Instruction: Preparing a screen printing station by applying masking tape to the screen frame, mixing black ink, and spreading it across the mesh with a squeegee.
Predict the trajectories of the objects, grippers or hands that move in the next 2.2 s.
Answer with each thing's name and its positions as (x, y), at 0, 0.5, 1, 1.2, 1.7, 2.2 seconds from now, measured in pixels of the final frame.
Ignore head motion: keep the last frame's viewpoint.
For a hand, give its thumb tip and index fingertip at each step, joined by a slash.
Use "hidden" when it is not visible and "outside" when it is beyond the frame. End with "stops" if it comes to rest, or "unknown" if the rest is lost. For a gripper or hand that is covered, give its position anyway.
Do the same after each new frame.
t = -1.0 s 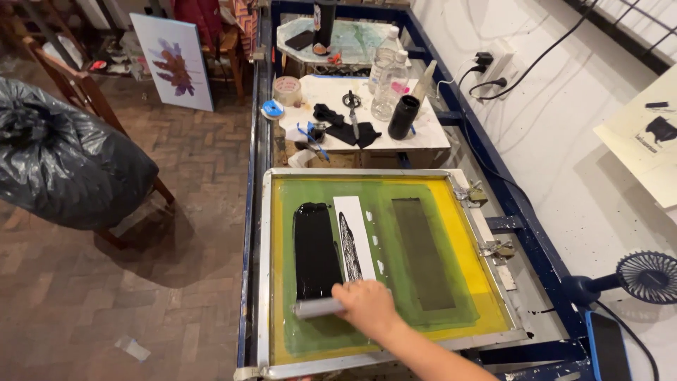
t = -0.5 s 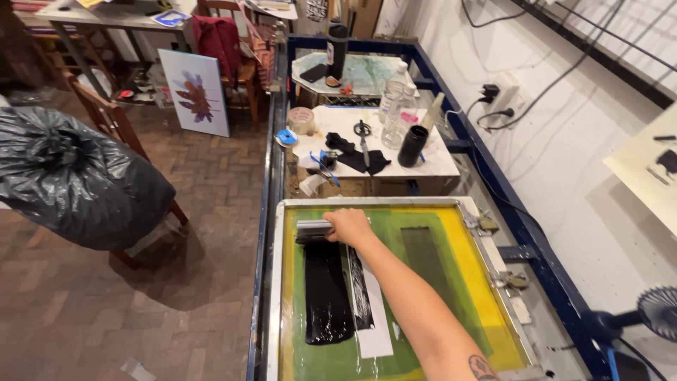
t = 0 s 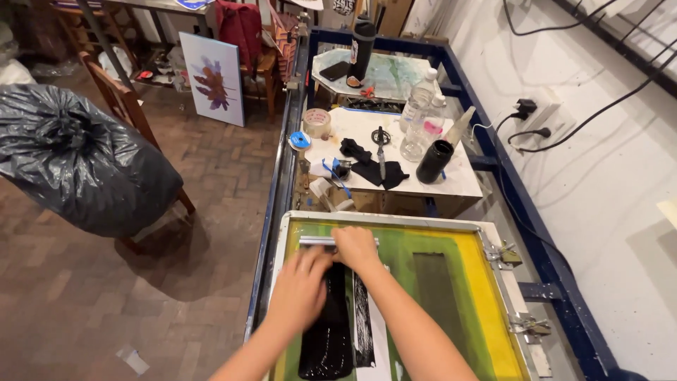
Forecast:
metal-handled squeegee: (332, 244) (331, 260) (332, 360) (333, 376) (334, 250) (332, 307)
left hand: (320, 272)/(326, 242) (319, 269)/(323, 259) (314, 357)/(319, 356) (315, 368)/(320, 370) (322, 254)/(324, 248) (320, 316)/(323, 302)
right hand: (333, 258)/(339, 245) (333, 273)/(340, 256) (334, 373)/(342, 352) outside/(343, 363) (335, 262)/(339, 243) (335, 321)/(341, 300)

